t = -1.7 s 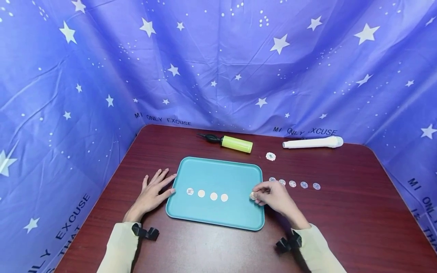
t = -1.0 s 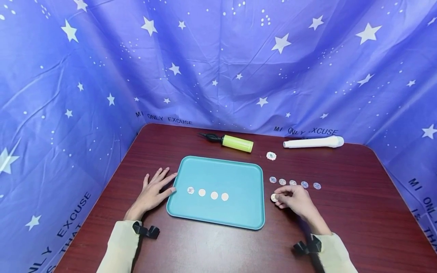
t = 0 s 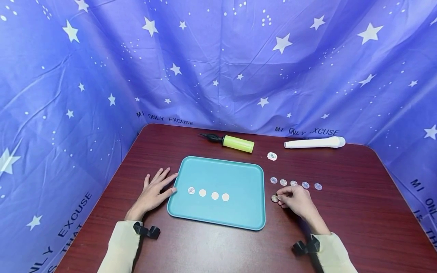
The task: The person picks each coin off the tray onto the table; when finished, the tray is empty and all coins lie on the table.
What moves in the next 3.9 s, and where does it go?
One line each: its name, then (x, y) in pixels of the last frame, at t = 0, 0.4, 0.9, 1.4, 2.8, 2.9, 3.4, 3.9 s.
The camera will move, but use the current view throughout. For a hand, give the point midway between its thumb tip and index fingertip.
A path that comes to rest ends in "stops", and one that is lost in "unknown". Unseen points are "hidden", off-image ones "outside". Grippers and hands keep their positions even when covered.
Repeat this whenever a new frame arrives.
right hand: (282, 197) (282, 197) (272, 191) (251, 191) (227, 197) stops

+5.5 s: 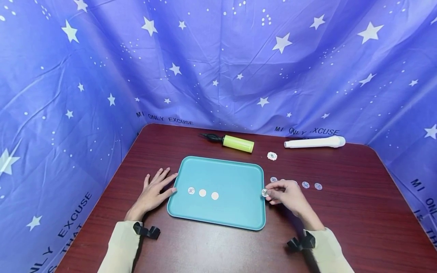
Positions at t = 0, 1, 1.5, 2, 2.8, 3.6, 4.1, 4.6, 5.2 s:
silver coin: (264, 193) (287, 199) stops
right hand: (270, 192) (293, 198) (293, 199) (293, 200) (270, 188) (230, 190) (218, 195) (216, 197) (221, 196)

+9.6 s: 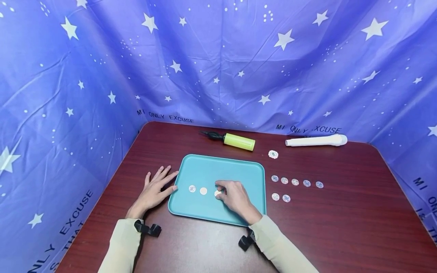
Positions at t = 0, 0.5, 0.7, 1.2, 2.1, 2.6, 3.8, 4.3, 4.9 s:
silver coin: (218, 193) (217, 194) (217, 193) (217, 193) (217, 193) (190, 204) hidden hidden (217, 201)
right hand: (218, 190) (217, 192) (218, 193) (218, 190) (223, 194) (211, 200) (203, 205) (206, 207) (219, 200)

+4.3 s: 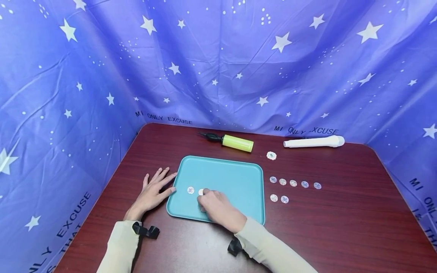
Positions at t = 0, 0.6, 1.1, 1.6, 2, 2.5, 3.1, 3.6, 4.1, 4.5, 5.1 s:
silver coin: hidden (216, 202) (232, 195) (256, 191) (276, 192) (293, 195) (297, 200) stops
right hand: (205, 209) (218, 201) (235, 193) (261, 190) (282, 191) (298, 195) (303, 199) (305, 200) (304, 198) (288, 188) (247, 186)

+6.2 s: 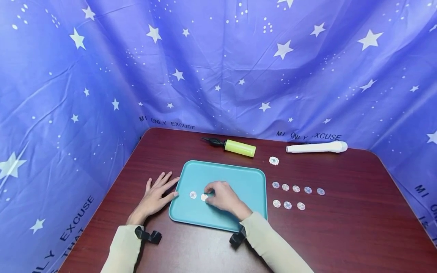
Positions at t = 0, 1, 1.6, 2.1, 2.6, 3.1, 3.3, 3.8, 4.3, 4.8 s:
silver coin: (204, 197) (205, 197) (206, 198) (215, 197) (230, 195) (247, 196) (253, 197) (271, 199) (291, 201) (308, 204)
right hand: (208, 197) (206, 195) (207, 198) (218, 195) (234, 193) (251, 194) (257, 196) (277, 198) (297, 200) (313, 203)

